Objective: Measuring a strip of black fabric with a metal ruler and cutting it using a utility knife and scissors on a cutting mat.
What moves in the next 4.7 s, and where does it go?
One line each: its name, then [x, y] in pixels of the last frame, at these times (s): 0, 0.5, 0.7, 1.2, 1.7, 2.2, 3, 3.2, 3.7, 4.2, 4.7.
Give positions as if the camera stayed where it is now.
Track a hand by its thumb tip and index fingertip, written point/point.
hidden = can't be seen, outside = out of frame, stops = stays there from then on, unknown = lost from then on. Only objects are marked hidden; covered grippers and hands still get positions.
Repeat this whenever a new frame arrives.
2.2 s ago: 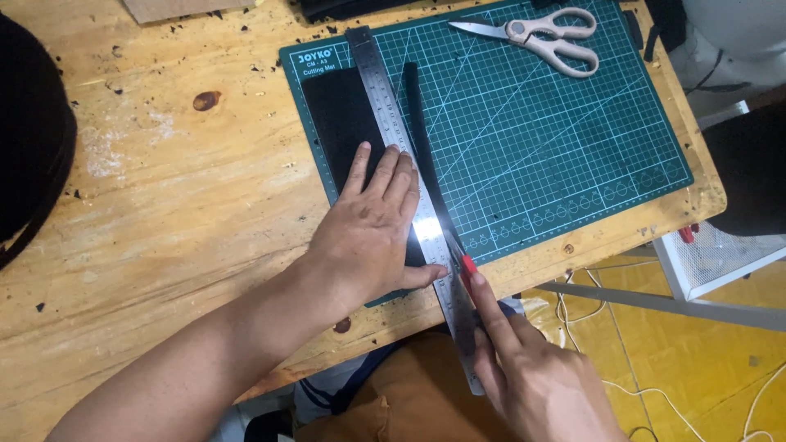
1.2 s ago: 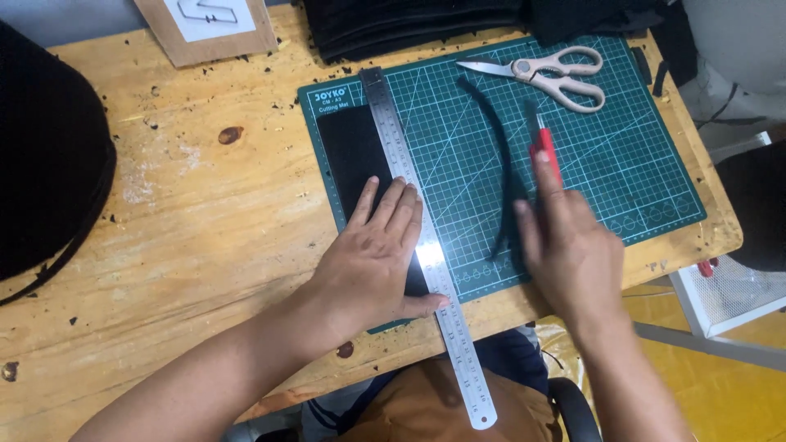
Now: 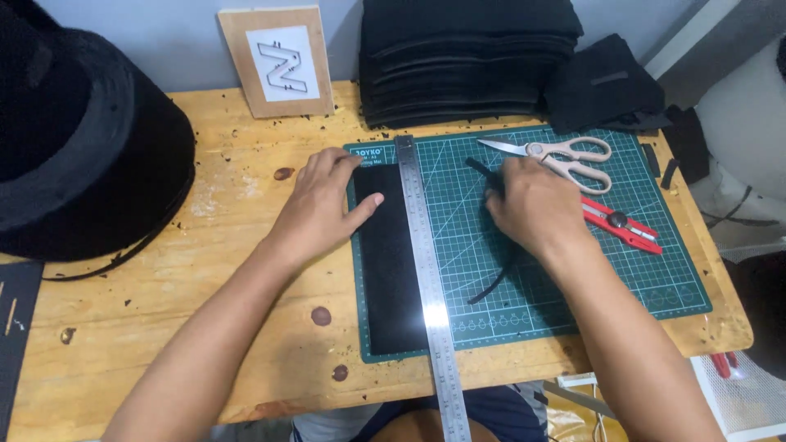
metal ruler: [429, 280] [429, 280] [429, 280] [429, 280] [457, 271] [510, 249] stops
rectangular black fabric piece: [389, 257] [389, 257] [389, 257] [388, 257] [370, 232] [386, 247] [400, 255] [400, 253] [403, 250] [406, 249] [405, 232]
thin black fabric strip: [512, 246] [501, 253] [505, 282] hidden hidden hidden hidden hidden hidden hidden hidden
left hand: [374, 201]/[359, 164] [375, 200]/[363, 168] [376, 199]/[365, 168] [375, 191]/[373, 169] [342, 158]/[340, 145] [358, 168]/[358, 153] [383, 194]/[388, 182] [385, 197]/[392, 188] [380, 195]/[387, 191] [386, 193]/[391, 194] [370, 183]/[377, 182]
right hand: [494, 196]/[504, 178] [495, 208]/[479, 206] [507, 233]/[484, 239] [563, 357]/[538, 317] [451, 280]/[450, 243] [423, 207]/[437, 139] [443, 184]/[444, 191] [442, 182]/[445, 187] [445, 177]/[446, 185] [450, 175]/[443, 171] [441, 194]/[435, 168]

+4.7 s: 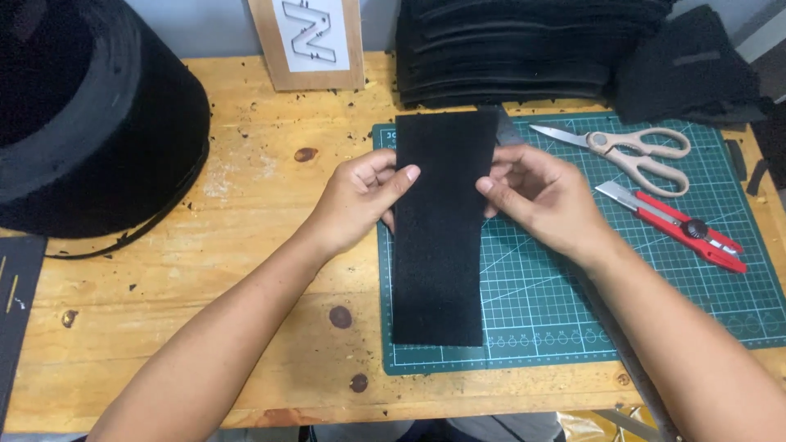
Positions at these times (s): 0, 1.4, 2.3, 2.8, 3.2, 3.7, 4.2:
rectangular black fabric piece: [438, 231] [406, 259] [405, 260] [408, 253] [402, 262] [405, 268] [394, 284]
beige-handled scissors: [612, 147] [599, 143] [590, 121] [553, 129] [547, 128] [500, 149] [500, 150]
left hand: [401, 172]/[409, 171] [409, 179]/[405, 162] [394, 167]/[408, 121] [385, 167]/[405, 121] [387, 166]/[411, 130] [389, 164]/[410, 149] [415, 182]/[418, 167]
right hand: [485, 190]/[480, 159] [597, 169]/[605, 144] [568, 131]/[598, 95] [537, 160]/[528, 109] [535, 153]/[511, 116] [504, 208]/[489, 138] [491, 193]/[504, 141]

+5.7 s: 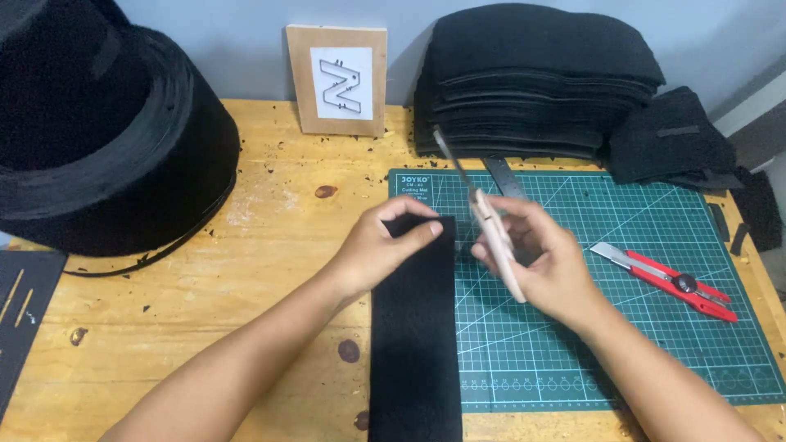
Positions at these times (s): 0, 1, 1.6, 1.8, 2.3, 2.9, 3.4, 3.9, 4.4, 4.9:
rectangular black fabric piece: [414, 329] [408, 309] [409, 307] [410, 307] [412, 308] [421, 311] [420, 314] [420, 318] stops
beige-handled scissors: [485, 215] [481, 241] [477, 242] [472, 241] [471, 238] [469, 235] [466, 238] stops
left hand: [438, 229]/[438, 212] [424, 209]/[420, 201] [423, 210]/[418, 203] [421, 215]/[416, 205] [422, 217]/[415, 207] [424, 216]/[419, 207] [424, 217]/[423, 210] [427, 221]/[424, 213] stops
right hand: [472, 251]/[482, 196] [487, 284]/[468, 241] [478, 287]/[463, 231] [471, 282]/[465, 224] [470, 278]/[472, 217] [471, 272]/[473, 219] [467, 275]/[470, 218] [463, 279]/[466, 222] stops

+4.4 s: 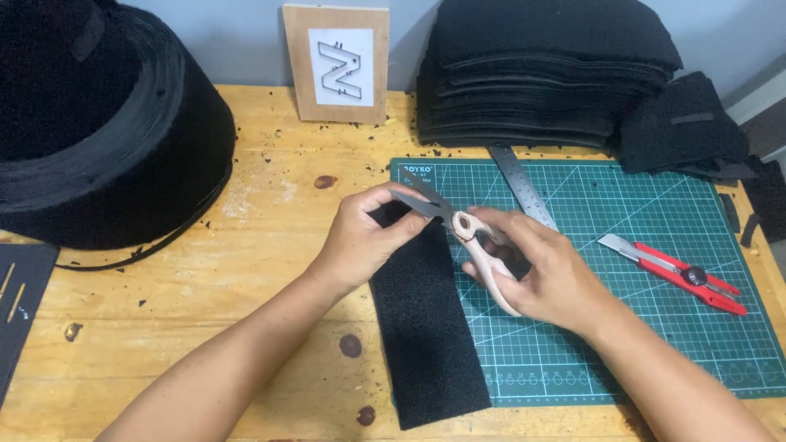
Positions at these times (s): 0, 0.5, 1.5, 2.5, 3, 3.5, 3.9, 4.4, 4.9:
rectangular black fabric piece: [424, 314] [423, 318] [421, 321] [415, 323] [415, 323] [418, 323] [423, 334] [425, 335] [419, 309]
beige-handled scissors: [469, 233] [469, 235] [469, 238] [469, 241] [468, 243] [478, 229] [494, 213] [493, 210] [510, 189]
left hand: [431, 214]/[429, 206] [434, 218]/[434, 208] [438, 219]/[439, 211] [439, 224]/[440, 211] [436, 225]/[435, 213] [440, 223]/[440, 212] [450, 236]/[458, 220] [454, 242]/[457, 206] [426, 207]/[431, 198]
right hand: [466, 273]/[470, 214] [465, 277]/[468, 217] [463, 282]/[464, 219] [468, 280]/[463, 222] [469, 280]/[462, 231] [469, 259]/[467, 213] [479, 263]/[485, 204] [477, 256]/[489, 201] [492, 236]/[513, 186]

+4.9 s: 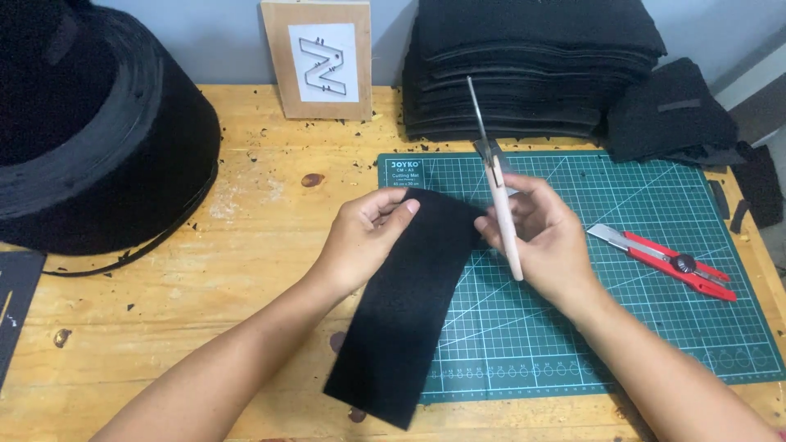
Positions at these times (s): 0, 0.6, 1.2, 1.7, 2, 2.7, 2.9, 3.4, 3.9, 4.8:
rectangular black fabric piece: [408, 304] [322, 276] [344, 271] [340, 270] [337, 260] [306, 236] stops
beige-handled scissors: [496, 182] [449, 242] [467, 221] [473, 210] [471, 211] [472, 226] [470, 226] [465, 228] [462, 229] [458, 231]
left hand: [412, 202]/[417, 193] [420, 229]/[424, 222] [442, 254]/[447, 243] [446, 248]/[445, 244] [447, 248]/[445, 242] [415, 211]/[414, 204] [411, 214]/[411, 201] [412, 216]/[414, 203] stops
right hand: [479, 229]/[499, 178] [453, 270]/[445, 219] [458, 261]/[465, 208] [465, 255]/[471, 206] [461, 256]/[466, 206] [475, 267]/[468, 211] [472, 265]/[466, 207] [469, 261]/[464, 202] [466, 262]/[463, 207] [462, 265]/[457, 211]

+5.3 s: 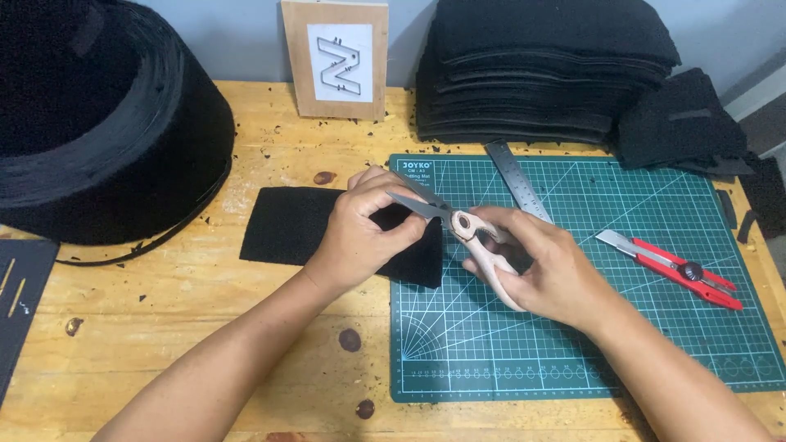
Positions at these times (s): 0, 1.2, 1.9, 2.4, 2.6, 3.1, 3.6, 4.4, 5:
rectangular black fabric piece: [322, 231] [325, 234] [323, 233] [325, 234] [325, 234] [347, 252] [427, 222] [431, 311] [444, 336]
beige-handled scissors: [468, 232] [468, 237] [467, 235] [467, 238] [472, 234] [490, 212] [552, 160] [491, 210] [494, 208]
left hand: [428, 215]/[429, 208] [434, 220]/[434, 213] [432, 220]/[429, 216] [434, 223]/[428, 218] [432, 222]/[433, 214] [458, 249]/[461, 223] [370, 193]/[365, 179] [417, 203]/[431, 193] [458, 245]/[455, 215]
right hand: [468, 265]/[469, 213] [465, 276]/[464, 221] [467, 269]/[463, 223] [469, 281]/[463, 235] [475, 280]/[465, 236] [472, 259]/[478, 203] [521, 209]/[551, 163] [477, 246]/[486, 199] [483, 253]/[494, 197]

